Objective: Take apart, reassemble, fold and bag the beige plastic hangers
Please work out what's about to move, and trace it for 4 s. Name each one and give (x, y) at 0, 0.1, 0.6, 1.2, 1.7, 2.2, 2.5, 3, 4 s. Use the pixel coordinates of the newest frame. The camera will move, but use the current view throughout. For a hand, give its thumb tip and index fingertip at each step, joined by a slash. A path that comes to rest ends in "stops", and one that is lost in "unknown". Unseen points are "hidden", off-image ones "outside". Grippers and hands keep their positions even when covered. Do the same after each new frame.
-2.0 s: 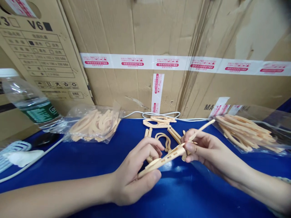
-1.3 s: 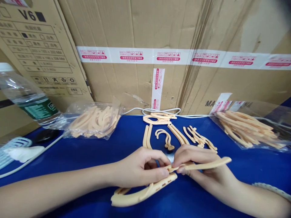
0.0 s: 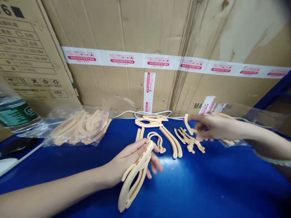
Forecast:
beige folding hanger body: (135, 174) (137, 174) (148, 176) (153, 172) (145, 164) (140, 159) stops
beige hanger end arm: (187, 130) (186, 128) (185, 137) (185, 137) (185, 137) hidden hidden hidden hidden
beige curved slotted hanger arm: hidden hidden (158, 181) (161, 171) (189, 150) (193, 133) (173, 142) (173, 143) (181, 138)
beige hanger end arm: hidden hidden hidden hidden (148, 151) (141, 140) (142, 140) (143, 141) (144, 142)
beige hanger hook: hidden hidden (152, 189) (155, 175) (156, 166) (149, 159) (150, 159) (150, 160) (150, 161)
left hand: (153, 147)/(158, 154) (152, 145)/(158, 153) (152, 145)/(155, 152) (157, 158)/(161, 156) (152, 160)/(154, 174) (147, 143)/(144, 157) stops

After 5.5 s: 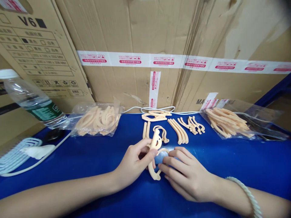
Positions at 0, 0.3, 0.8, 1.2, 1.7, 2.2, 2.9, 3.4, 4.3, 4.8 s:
beige folding hanger body: (153, 156) (153, 158) (155, 147) (158, 162) (156, 158) (134, 171) (150, 162) (149, 151) (137, 144) (140, 133)
beige hanger end arm: (158, 143) (160, 148) (181, 163) (185, 184) (177, 163) (193, 123) (189, 126) (189, 126) (189, 126) hidden
beige hanger hook: (162, 154) (168, 167) (154, 172) (147, 189) (147, 194) (150, 179) (162, 152) (174, 152) (172, 166) (176, 146)
left hand: (158, 150)/(158, 151) (159, 153)/(161, 153) (154, 151)/(159, 143) (160, 164)/(157, 160) (158, 159)/(154, 165) (157, 141)/(155, 150) (150, 138)/(148, 143) (163, 173)/(169, 166) (160, 168)/(157, 175) (145, 151)/(151, 151)
right hand: (170, 175)/(158, 169) (175, 165)/(164, 150) (172, 149)/(169, 149) (165, 164)/(162, 174) (174, 164)/(173, 172) (199, 123)/(192, 124) (167, 182)/(158, 169) (168, 173)/(170, 172) (168, 170)/(167, 168) (174, 152)/(169, 148)

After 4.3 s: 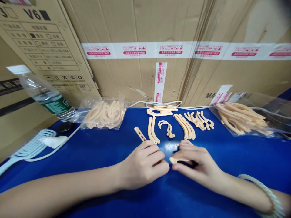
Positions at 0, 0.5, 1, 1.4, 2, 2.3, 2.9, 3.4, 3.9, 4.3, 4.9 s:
beige folding hanger body: (142, 137) (145, 126) (145, 124) (146, 124) (150, 125) stops
beige hanger hook: (178, 160) (183, 141) (172, 126) (170, 127) (169, 128) (170, 127) stops
left hand: (165, 162)/(162, 168) (150, 145)/(157, 144) (154, 148)/(158, 145) (158, 151)/(163, 144) (158, 153)/(167, 144) (158, 152)/(167, 144) (158, 150)/(166, 144) (157, 148)/(163, 146) (157, 150)/(163, 148) (153, 132)/(159, 127) (159, 110)/(161, 109)
right hand: (173, 164)/(173, 162) (180, 147)/(175, 143) (176, 134)/(169, 132) (177, 135)/(170, 132) (175, 138)/(166, 131) (176, 137)/(170, 134) (183, 155)/(172, 154) (179, 161)/(172, 162) (179, 161)/(171, 162) (180, 158)/(171, 162) (185, 161)/(174, 164)

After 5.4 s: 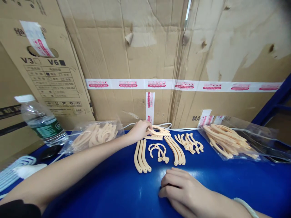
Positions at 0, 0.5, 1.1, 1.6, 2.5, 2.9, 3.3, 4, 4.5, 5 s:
beige folding hanger body: (158, 130) (162, 149) (157, 179) (141, 160) (136, 210) outside outside (139, 199) (143, 191) (147, 186)
beige hanger end arm: hidden hidden hidden (169, 161) (173, 171) (178, 181) (180, 216) (192, 136) (193, 140) (182, 141)
left hand: (152, 131)/(152, 130) (147, 154)/(149, 152) (148, 176)/(153, 170) (133, 153)/(138, 146) (154, 189)/(159, 185) (156, 192)/(154, 205) (157, 195)/(152, 208) (152, 169)/(148, 186) (149, 161)/(154, 175) (147, 158)/(154, 165)
right hand: (171, 194)/(161, 200) (176, 152)/(178, 158) (165, 176)/(166, 176) (170, 162)/(170, 167) (165, 180)/(162, 183) (170, 185)/(162, 190) (168, 199)/(162, 202) (185, 146)/(180, 143) (195, 141)/(190, 137) outside/(149, 212)

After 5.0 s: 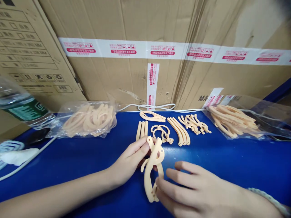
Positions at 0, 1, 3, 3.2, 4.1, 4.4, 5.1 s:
beige folding hanger body: (154, 170) (153, 154) (152, 155) (154, 158) (152, 150) (158, 158) (162, 166)
beige curved slotted hanger arm: (160, 173) (192, 143) (188, 131) stops
beige hanger end arm: hidden (154, 140) (156, 137) (158, 141) (182, 152) (184, 173) (177, 170)
beige hanger hook: hidden (163, 155) (162, 158) (163, 158) (160, 178) (150, 182) hidden
left hand: (153, 141)/(160, 148) (158, 153)/(158, 156) (159, 150)/(159, 155) (160, 154)/(160, 156) (155, 153)/(160, 152) (155, 163)/(163, 152) (162, 170)/(152, 171)
right hand: (173, 203)/(158, 194) (177, 163)/(173, 168) (192, 146)/(180, 144) (184, 180)/(162, 172) (182, 147)/(176, 140) (172, 158)/(173, 169) (168, 174)/(180, 188)

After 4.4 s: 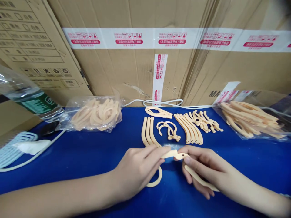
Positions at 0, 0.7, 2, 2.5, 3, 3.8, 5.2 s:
beige folding hanger body: (165, 155) (169, 163) (156, 163) (157, 158) (166, 167) (144, 148) (141, 130)
beige hanger end arm: (196, 174) (188, 170) (211, 119) (208, 120) (208, 120) (208, 120) hidden
beige hanger hook: (156, 179) hidden (170, 169) (168, 149) (185, 151) (185, 169) (175, 130)
left hand: (161, 160)/(170, 149) (169, 168)/(159, 168) (165, 144)/(160, 143) (163, 145)/(156, 143) (167, 170)/(170, 157) (169, 180)/(169, 184) (162, 165)/(165, 152)
right hand: (181, 156)/(181, 167) (176, 173)/(189, 188) (216, 118)/(207, 121) (186, 176)/(173, 165) (183, 181)/(177, 173) (180, 187)/(178, 183) (182, 140)/(175, 136)

